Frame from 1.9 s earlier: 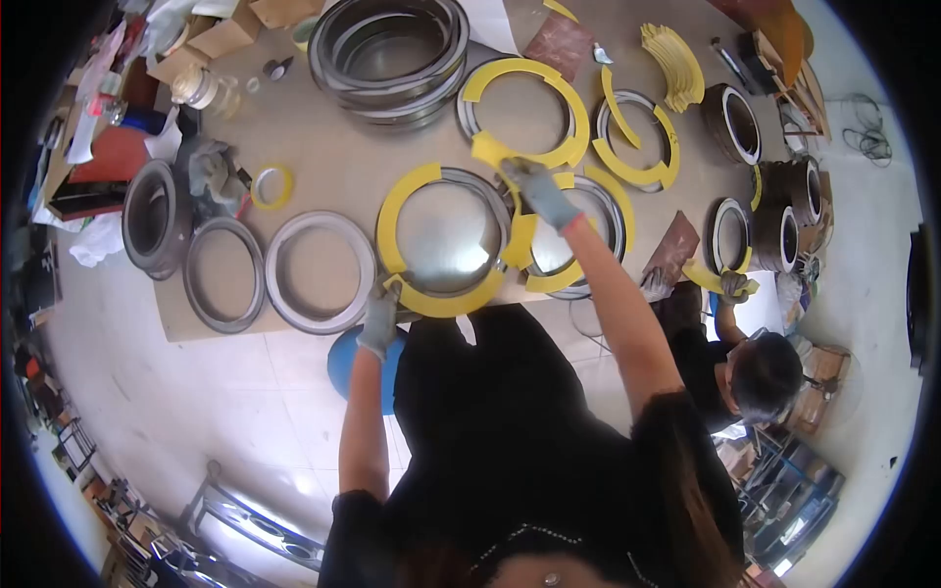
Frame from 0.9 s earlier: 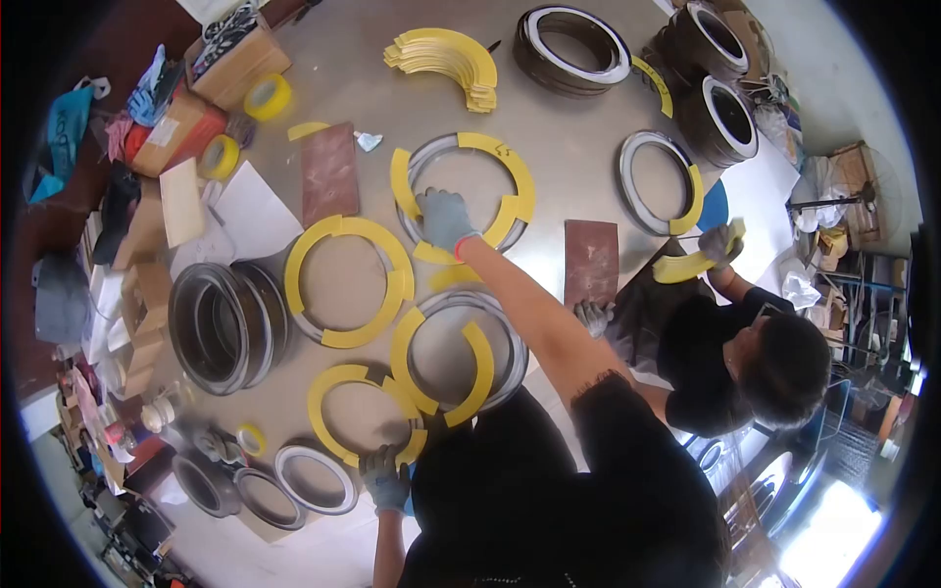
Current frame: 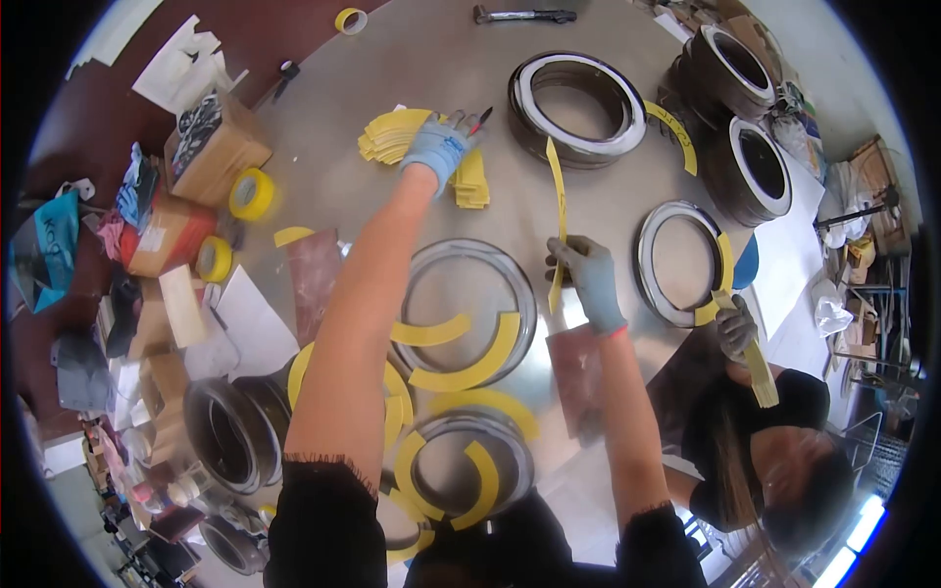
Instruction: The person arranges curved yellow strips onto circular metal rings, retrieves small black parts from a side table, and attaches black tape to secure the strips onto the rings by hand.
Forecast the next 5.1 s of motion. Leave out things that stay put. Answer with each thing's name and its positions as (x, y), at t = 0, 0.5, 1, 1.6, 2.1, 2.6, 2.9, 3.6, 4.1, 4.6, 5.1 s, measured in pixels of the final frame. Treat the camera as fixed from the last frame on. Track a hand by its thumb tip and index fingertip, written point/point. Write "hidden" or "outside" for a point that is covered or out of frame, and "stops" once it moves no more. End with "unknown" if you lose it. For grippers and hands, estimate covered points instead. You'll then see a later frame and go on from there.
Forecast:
curved yellow strip with handwriting: (560, 218) (526, 177) (355, 153) (355, 153) (342, 180) stops
large stack of curved yellow strips: (438, 144) (438, 147) (328, 159) (289, 164) stops
small bundle of curved yellow strips: hidden hidden hidden (240, 229) (331, 407) (357, 437) (386, 481) (332, 569) (202, 463) (193, 450) (208, 512)
curved yellow strip: hidden hidden hidden hidden hidden hidden (414, 250) (432, 263) stops
left hand: (453, 143)/(482, 126) (425, 143)/(454, 122) (308, 149)/(330, 131) (246, 229)/(236, 212) (328, 392)/(329, 376) (354, 427)/(361, 409) (382, 477)/(383, 466) (327, 568)/(326, 560) (198, 468)/(191, 459) (193, 451)/(189, 444) (205, 509)/(206, 499)
right hand: (553, 240)/(553, 245) (514, 186)/(510, 189) (354, 169)/(355, 169) (343, 184)/(354, 176) (330, 419)/(364, 421) (391, 394)/(409, 397) (436, 274)/(452, 253) (339, 578)/(351, 577) (219, 435)/(225, 426) (188, 467)/(197, 459) (217, 505)/(212, 491)

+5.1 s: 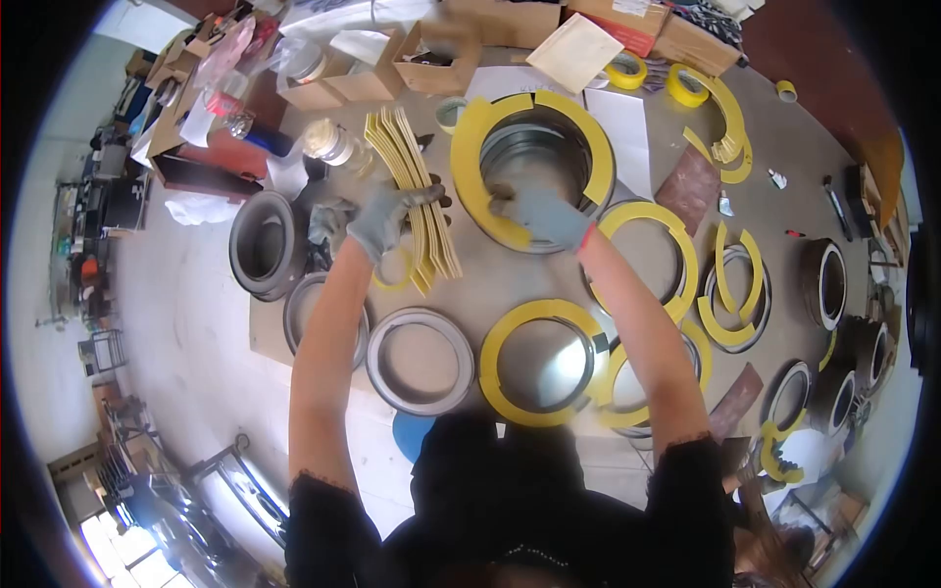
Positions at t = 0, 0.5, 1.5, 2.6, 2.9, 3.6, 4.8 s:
small bundle of curved yellow strips: (416, 194) (396, 220) (398, 207) (398, 207) (398, 207) hidden hidden
curved yellow strip: (485, 215) (503, 218) (518, 225) hidden hidden hidden hidden
left hand: (439, 190)/(438, 182) (399, 214)/(394, 210) (295, 433)/(294, 427) (185, 309)/(187, 303) (169, 255)/(174, 254) (164, 87)/(167, 78) (181, 30)/(186, 23)
right hand: (491, 207)/(487, 188) (539, 245)/(535, 215) (364, 242)/(373, 233) (154, 274)/(156, 270) (168, 247)/(170, 244) (180, 83)/(185, 81) (195, 67)/(200, 66)

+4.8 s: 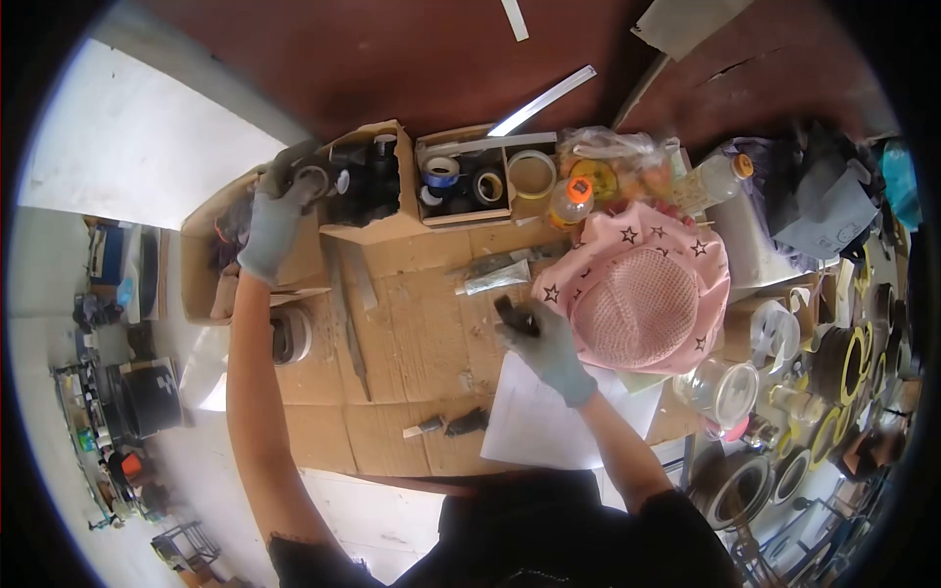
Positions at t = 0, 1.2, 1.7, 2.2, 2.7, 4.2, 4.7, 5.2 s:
bunch of thin black tape rolls: (516, 315) (524, 355) (526, 354) (525, 356) (525, 355) (583, 529) (626, 571) outside
bunch of wide black tape rolls: hidden hidden hidden hidden hidden (416, 257) (421, 365) (749, 516)
left hand: (325, 179)/(322, 149) (461, 261)/(461, 238) (487, 192)/(493, 170) (360, 167)/(343, 145) (359, 148)/(362, 123) (427, 282)/(404, 268) (488, 395)/(498, 381) (759, 530)/(763, 524)
right hand: (502, 327)/(518, 323) (510, 371)/(524, 358) (509, 369)/(517, 350) (511, 367)/(518, 351) (511, 368)/(519, 351) (575, 536)/(580, 523) (633, 579)/(634, 571) outside

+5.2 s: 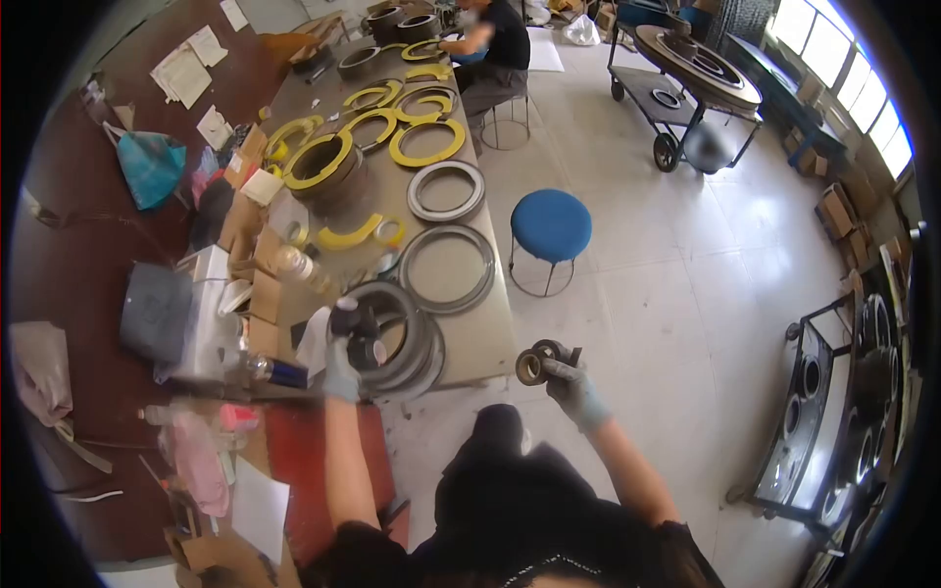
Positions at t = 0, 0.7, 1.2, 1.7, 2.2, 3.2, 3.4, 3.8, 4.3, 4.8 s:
bunch of thin black tape rolls: (544, 362) (656, 210) (563, 124) (440, 85) (401, 88) (397, 73) stops
bunch of wide black tape rolls: (357, 331) (392, 239) (383, 246) stops
white paper sheet with handwriting: hidden hidden hidden hidden hidden (279, 190) (279, 190) (279, 190) (279, 190) (281, 214)
small black-handled knife: hidden hidden hidden hidden hidden hidden hidden (289, 186) (294, 167) (361, 91)
left hand: (347, 323)/(353, 311) (395, 234)/(378, 234) (429, 262)/(409, 260) (405, 166)/(393, 162) (407, 127)/(401, 127) (412, 141)/(405, 144) (406, 145)/(398, 147) (408, 157)/(398, 159) (282, 156)/(278, 153) (290, 187)/(293, 185)
right hand: (547, 360)/(548, 358) (652, 201)/(653, 203) (557, 107)/(558, 109) (436, 79)/(438, 75) (402, 83)/(399, 81) (367, 110)/(367, 113) (308, 137)/(306, 140) (289, 185)/(288, 184) (300, 161)/(301, 162) (361, 95)/(358, 92)

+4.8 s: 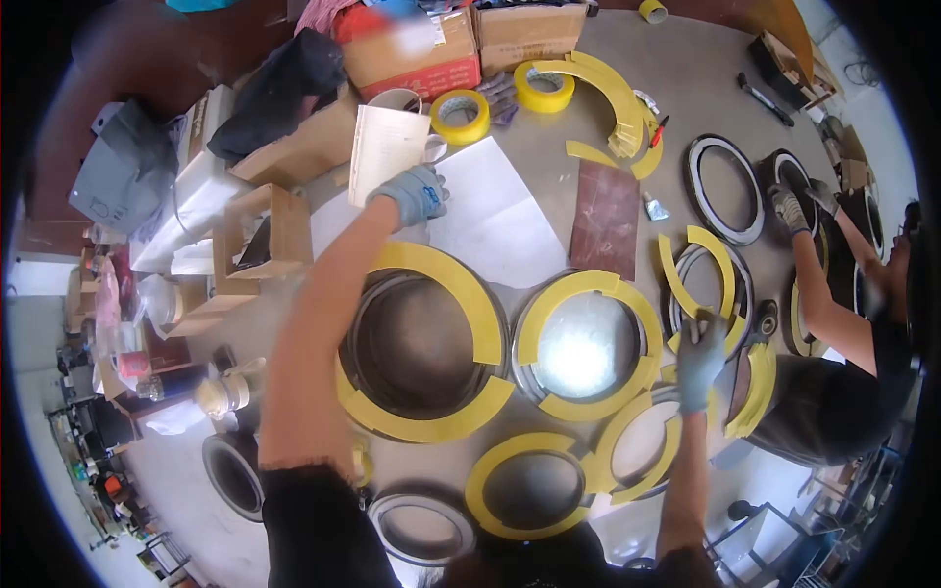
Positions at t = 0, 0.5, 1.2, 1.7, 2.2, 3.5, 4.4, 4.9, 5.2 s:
wide black tape roll: (359, 500) (359, 500) (359, 500) (359, 500) (342, 497) (509, 568) (523, 563) (534, 565) (541, 555)
white paper sheet with handwriting: (360, 220) (333, 54) (169, 232) hidden hidden hidden hidden hidden hidden
small black-handled knife: (703, 322) (584, 355) (607, 432) (556, 470) hidden hidden (548, 492) stops
beige notepad: (387, 151) (319, 180) (333, 212) hidden hidden hidden hidden hidden hidden
left hand: (421, 210)/(431, 209) (196, 79)/(197, 55) (181, 286)/(172, 274) (349, 542)/(336, 528) (353, 508)/(347, 496) (521, 575)/(506, 572) (531, 572)/(503, 562) (545, 569)/(533, 561) (545, 556)/(544, 546)
right hand: (691, 323)/(701, 312) (579, 355)/(578, 337) (602, 449)/(595, 434) (541, 496)/(544, 491) (513, 564)/(505, 552) (523, 572)/(523, 576) (530, 564)/(531, 557) (545, 567)/(543, 574) (544, 556)/(543, 563)

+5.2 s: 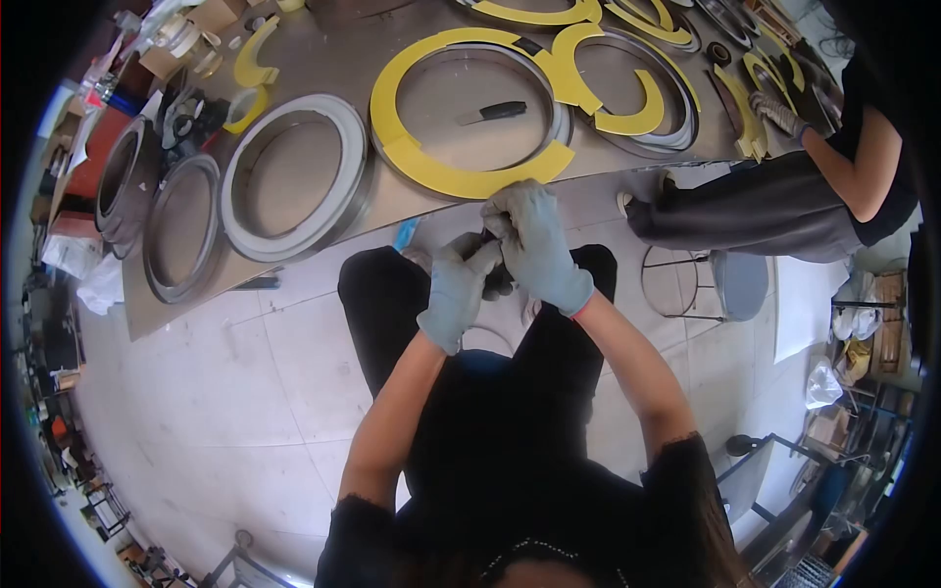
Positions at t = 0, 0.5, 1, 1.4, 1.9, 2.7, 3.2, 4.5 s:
wide black tape roll: (493, 257) (502, 245) (502, 271) (496, 270) (499, 268) (497, 213) (493, 212) (476, 237)
small black-handled knife: (494, 112) (494, 112) (494, 112) (494, 112) (494, 112) (494, 112) (494, 112) (494, 183)
ring of joined yellow strips: (472, 112) (474, 123) (477, 143) (478, 142) (479, 139) (478, 151) (479, 150) (475, 124)
left hand: (499, 245)/(497, 245) (496, 207)/(499, 200) (490, 235)/(480, 218) (484, 229)/(477, 209) (493, 225)/(478, 217) (474, 246)/(466, 229) (468, 238)/(459, 219) (481, 248)/(481, 220)
right hand: (497, 221)/(495, 215) (496, 188)/(500, 163) (521, 254)/(514, 213) (524, 242)/(529, 206) (498, 288)/(489, 262) (528, 245)/(521, 229) (490, 227)/(484, 227) (500, 180)/(499, 163)

